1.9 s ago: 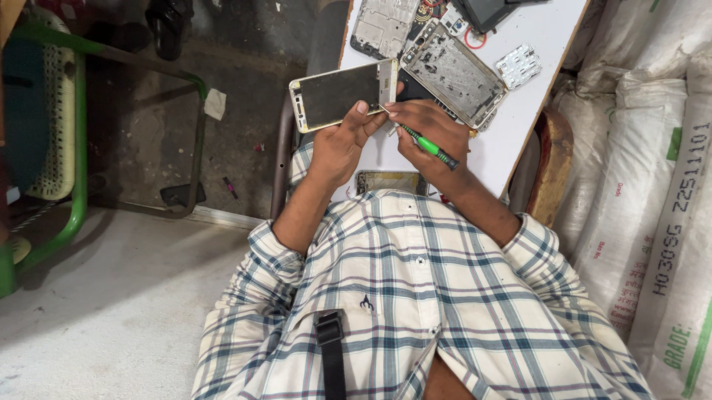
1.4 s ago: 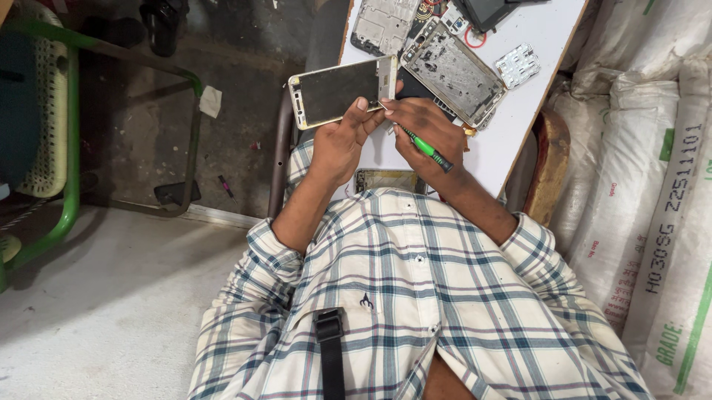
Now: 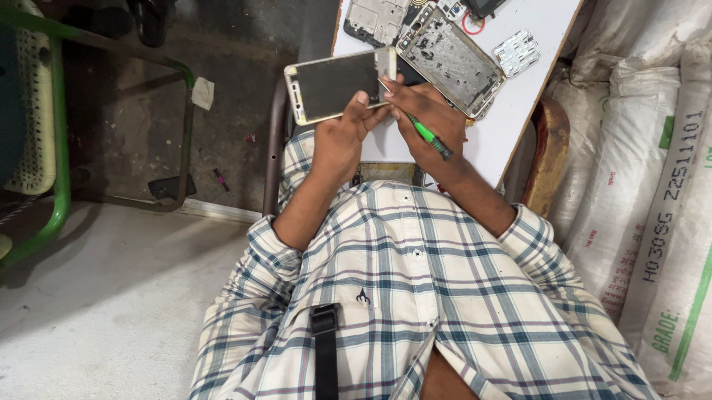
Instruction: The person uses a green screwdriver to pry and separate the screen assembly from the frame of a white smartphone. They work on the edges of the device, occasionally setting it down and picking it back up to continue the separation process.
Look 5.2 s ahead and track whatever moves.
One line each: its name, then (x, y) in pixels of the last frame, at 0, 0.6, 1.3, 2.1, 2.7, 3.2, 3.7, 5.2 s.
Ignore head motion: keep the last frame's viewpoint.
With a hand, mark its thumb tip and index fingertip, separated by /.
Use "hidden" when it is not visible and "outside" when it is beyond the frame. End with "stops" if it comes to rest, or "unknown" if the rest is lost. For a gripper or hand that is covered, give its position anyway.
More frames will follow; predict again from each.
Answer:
left hand: (361, 94)/(377, 87) (356, 91)/(370, 70) (355, 90)/(369, 69) (358, 88)/(375, 72) (354, 88)/(370, 68) (354, 89)/(371, 72) (358, 89)/(373, 73) (360, 92)/(376, 79)
right hand: (396, 108)/(389, 89) (397, 116)/(393, 104) (393, 115)/(386, 96) (389, 109)/(383, 88) (396, 111)/(393, 96) stops

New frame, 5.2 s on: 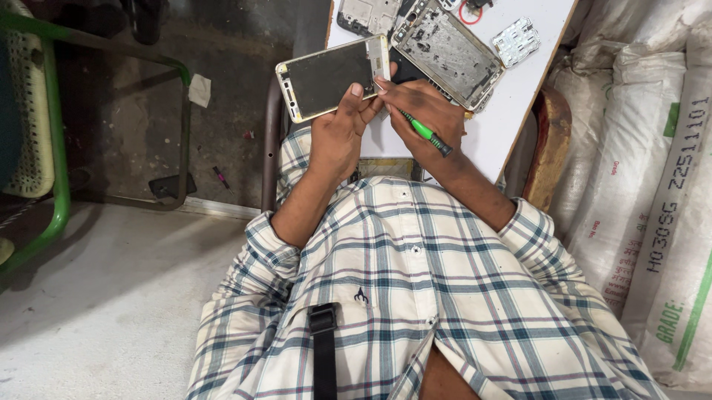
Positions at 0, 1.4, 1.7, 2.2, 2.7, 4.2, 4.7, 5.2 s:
right hand: (390, 105)/(383, 88) (387, 104)/(383, 89) (388, 101)/(384, 85) (398, 106)/(397, 95) (394, 107)/(391, 93) stops

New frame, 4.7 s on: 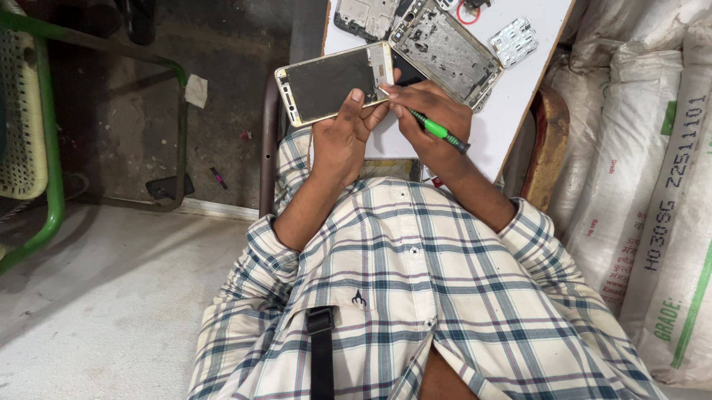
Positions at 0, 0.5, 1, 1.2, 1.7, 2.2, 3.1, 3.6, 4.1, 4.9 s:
green-handled screwdriver: (427, 123) (423, 126) (425, 125) (423, 123) (423, 125) (426, 125) (441, 120) (437, 120) (450, 136) (661, 75)
right hand: (396, 105)/(391, 92) (394, 107)/(389, 93) (396, 106)/(390, 93) (395, 104)/(390, 91) (394, 106)/(388, 92) (396, 105)/(393, 95) (416, 118)/(406, 89) (412, 118)/(401, 90) (429, 139)/(412, 103) (680, 45)/(658, 15)

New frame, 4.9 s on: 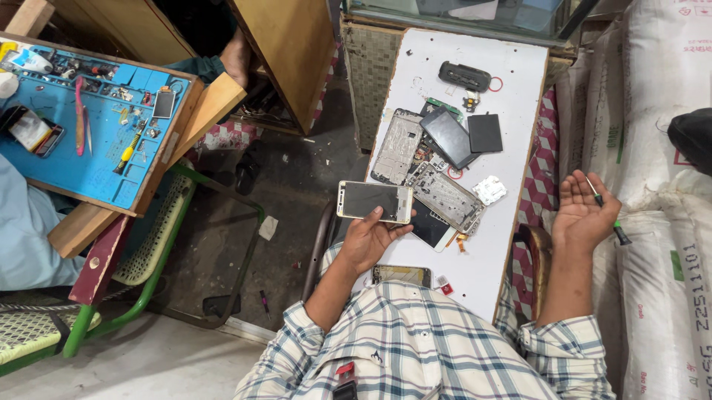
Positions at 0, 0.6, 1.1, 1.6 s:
green-handled screwdriver: (609, 213) (597, 214) stops
right hand: (612, 194)/(592, 176) (610, 202)/(574, 182) (583, 190)/(566, 183) (590, 195)/(560, 178)

